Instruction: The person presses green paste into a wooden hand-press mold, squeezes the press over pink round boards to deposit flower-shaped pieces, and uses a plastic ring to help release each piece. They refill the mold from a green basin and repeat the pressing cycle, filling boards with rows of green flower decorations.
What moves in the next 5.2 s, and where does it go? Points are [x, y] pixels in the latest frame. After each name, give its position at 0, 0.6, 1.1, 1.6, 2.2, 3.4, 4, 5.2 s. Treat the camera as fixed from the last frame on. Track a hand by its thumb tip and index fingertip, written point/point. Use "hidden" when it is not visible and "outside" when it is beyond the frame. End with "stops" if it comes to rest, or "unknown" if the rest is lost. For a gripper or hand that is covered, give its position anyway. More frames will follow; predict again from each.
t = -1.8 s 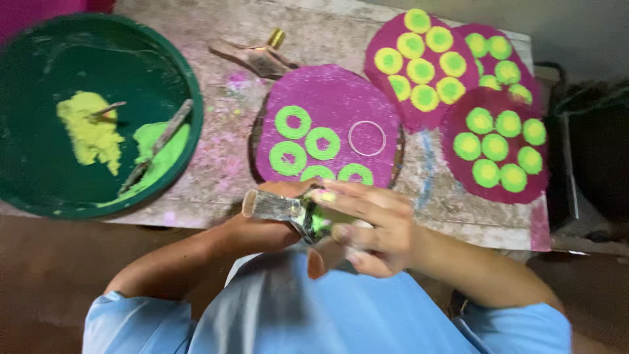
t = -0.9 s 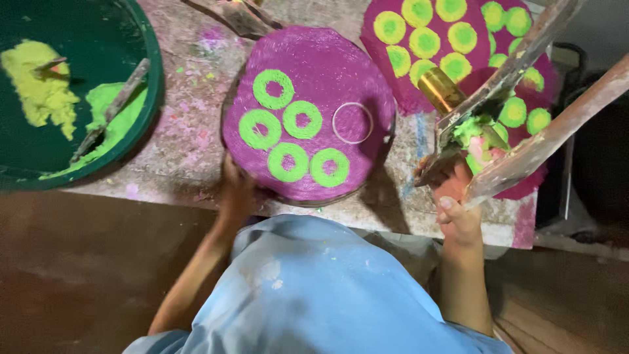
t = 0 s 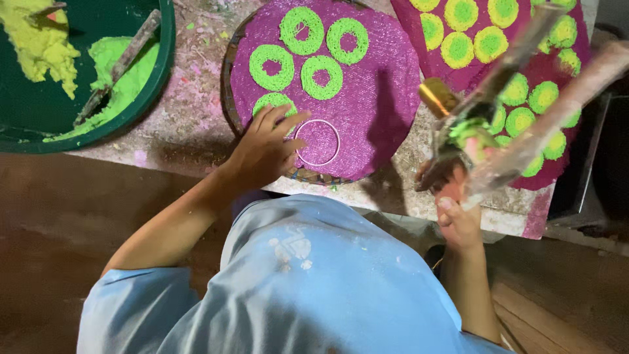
wooden hand press with green paste: [477, 143] [368, 142] [355, 135] [332, 127] [465, 134] [383, 107] [374, 91] [483, 130]
white plastic ring: [316, 143] [316, 148] [316, 148] [316, 148] [319, 143] [347, 118] [347, 118] [350, 107]
left hand: [291, 156]/[302, 142] [283, 76]/[294, 59] [259, 64]/[279, 65] [245, 42]/[257, 53] [317, 175]/[322, 112] [295, 7]/[321, 31] [304, 3]/[317, 25] [346, 134]/[350, 69]
right hand: [444, 203]/[440, 159] [425, 157]/[402, 181] [390, 151]/[392, 180] [362, 147]/[365, 161] [514, 178]/[461, 171] [417, 123]/[411, 159] [398, 111]/[410, 126] [499, 177]/[466, 151]

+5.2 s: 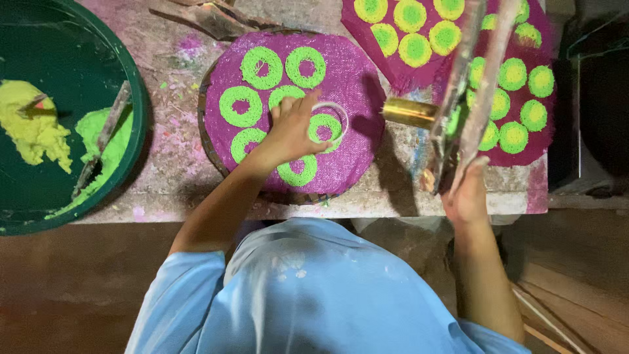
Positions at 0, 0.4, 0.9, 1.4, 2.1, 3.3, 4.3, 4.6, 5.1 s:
wooden hand press with green paste: [460, 118] [468, 131] [307, 189] [201, 264] [34, 156] [24, 177] [71, 132] [47, 139] [5, 134]
white plastic ring: [326, 124] [343, 97] [342, 91] stops
long flat wooden spatula: [102, 138] [102, 138] [102, 138] [102, 138] [127, 155] [153, 184] [44, 125] outside outside
left hand: [330, 149]/[320, 88] [332, 113]/[333, 89] [324, 221]/[346, 186] [175, 233]/[178, 227] [83, 178]/[66, 165] [20, 171]/[6, 147] [103, 149]/[75, 122] [75, 154]/[36, 122] [43, 144]/outside
right hand: [485, 160]/[449, 140] [481, 171]/[445, 157] [353, 219]/[366, 161] [268, 263]/[281, 234] [158, 114]/[124, 94] [197, 185]/[167, 173] [73, 139]/[66, 133] [62, 127]/[50, 120] [83, 114]/[63, 108]

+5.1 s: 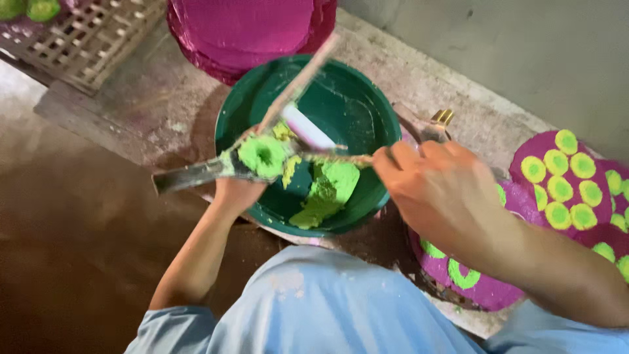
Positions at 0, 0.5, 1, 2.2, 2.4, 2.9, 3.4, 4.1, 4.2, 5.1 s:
wooden hand press with green paste: [267, 146] [258, 139] [272, 127] [415, 273] [437, 289] [532, 269] [618, 283] [520, 283] [514, 276] [492, 248]
round woven tray with pink sheet: [474, 241] [474, 241] [474, 241] [474, 241] [474, 241] [474, 241] [435, 213] [446, 220] stops
long flat wooden spatula: [344, 159] [341, 148] [328, 142] [349, 187] stops
left hand: [286, 163]/[272, 128] [283, 144]/[270, 119] [291, 142]/[278, 116] [399, 276]/[408, 252] [424, 299]/[426, 276] [389, 238]/[368, 201] [380, 165]/[393, 147] [472, 228]/[499, 204] [462, 222]/[478, 204] [427, 183]/[442, 184]
right hand: [396, 181]/[385, 172] [381, 169]/[375, 149] [345, 168]/[335, 153] [473, 319]/[483, 309] [483, 329]/[508, 306] [533, 345]/[493, 271] [594, 353]/[562, 279] [573, 312]/[510, 313] [566, 302]/[520, 304] [527, 276]/[514, 291]

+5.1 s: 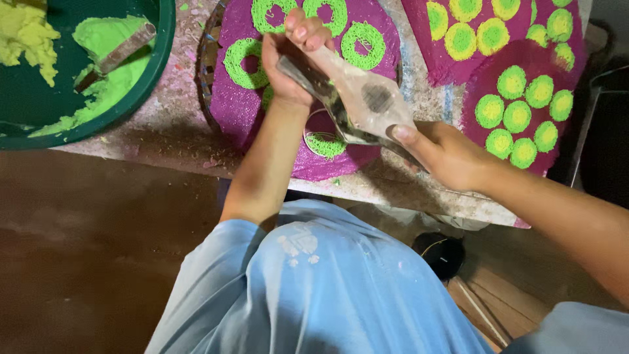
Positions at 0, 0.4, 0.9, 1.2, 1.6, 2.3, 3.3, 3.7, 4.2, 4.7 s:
wooden hand press with green paste: [364, 103] [335, 107] [415, 90] [458, 121] [460, 140] [465, 143] [467, 138] [465, 146] [471, 146] [463, 122]
white plastic ring: [325, 133] [325, 133] [325, 133] [322, 132] [317, 130] [293, 138] [293, 138] [345, 128] [279, 122] [273, 127]
round woven tray with pink sheet: [303, 81] [303, 81] [303, 81] [303, 81] [303, 81] [287, 81] [331, 76] stops
left hand: [266, 30]/[288, 28] [242, 28]/[253, 32] [326, 59]/[335, 47] [306, 165]/[336, 142] [309, 165]/[332, 155] [216, 96]/[199, 66] [301, 138]/[285, 77] [340, 155]/[355, 89] [288, 153]/[265, 78] [281, 158]/[259, 88]
right hand: [398, 127]/[402, 148] [364, 132]/[366, 157] [453, 129]/[424, 143] [483, 176]/[435, 144] [472, 200]/[427, 158] [473, 200]/[431, 162] [464, 180]/[435, 157] [462, 192]/[434, 158] [468, 193]/[443, 152] [463, 172]/[436, 132]

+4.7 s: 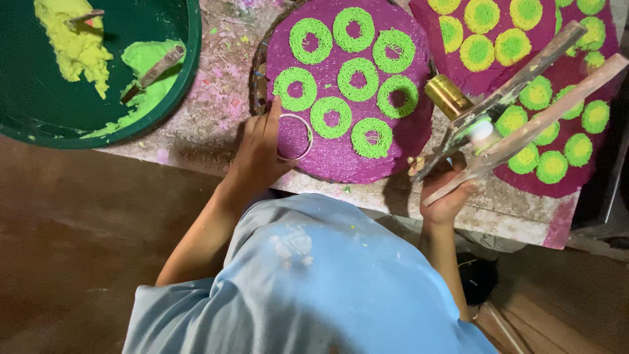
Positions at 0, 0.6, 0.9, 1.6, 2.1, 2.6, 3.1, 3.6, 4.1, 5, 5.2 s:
wooden hand press with green paste: [482, 133] [475, 137] [467, 118] [469, 133] [458, 134] [444, 117] [437, 125] [338, 139] [297, 116] [320, 116] [386, 100]
white plastic ring: [290, 137] [289, 130] [143, 106] [305, 154] [307, 152] [283, 112] [301, 134] stops
left hand: [296, 165]/[276, 100] [285, 151]/[262, 103] [141, 115]/[131, 110] [295, 180]/[305, 174] [273, 137]/[263, 108] [292, 139]/[263, 73] [305, 162]/[289, 100] [221, 63]/[276, 43] [188, 71]/[214, 80] [223, 69]/[247, 69] [300, 118]/[285, 80]
right hand: [481, 184]/[454, 143] [480, 183]/[454, 151] [471, 171]/[446, 133] [470, 184]/[443, 148] [463, 189]/[437, 151] [454, 172]/[423, 137] [447, 174]/[421, 138] [386, 139]/[370, 173] [334, 119]/[362, 149] [361, 116]/[379, 137] [422, 119]/[420, 140]

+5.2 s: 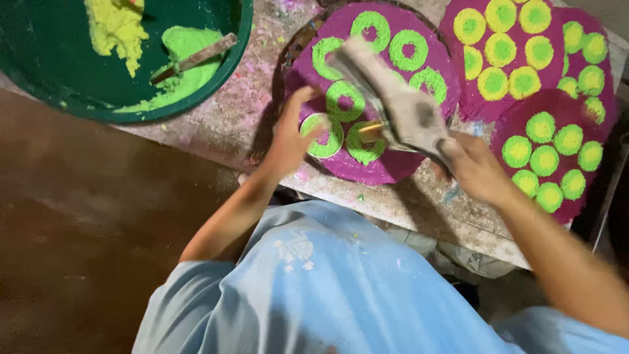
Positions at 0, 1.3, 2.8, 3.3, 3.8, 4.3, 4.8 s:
wooden hand press with green paste: [408, 116] [454, 179] hidden hidden hidden hidden hidden
wooden hand press with yellow paste: outside outside [161, 138] [95, 80] outside [51, 24] [40, 26]
white plastic ring: [320, 136] [256, 132] hidden hidden [251, 129] stops
thin wooden stick: outside outside outside outside outside [148, 14] [172, 52]
left hand: [324, 122]/[313, 85] [259, 146]/[253, 110] [139, 154]/[164, 127] [36, 89]/[65, 59] [76, 39]/[71, 26] [86, 33]/[66, 16] [76, 42]/[12, 8]
right hand: [440, 138]/[433, 158] [343, 21]/outside [162, 114]/[159, 75] [219, 102]/[223, 85] outside [195, 21]/[174, 6] [225, 67]/[217, 56]

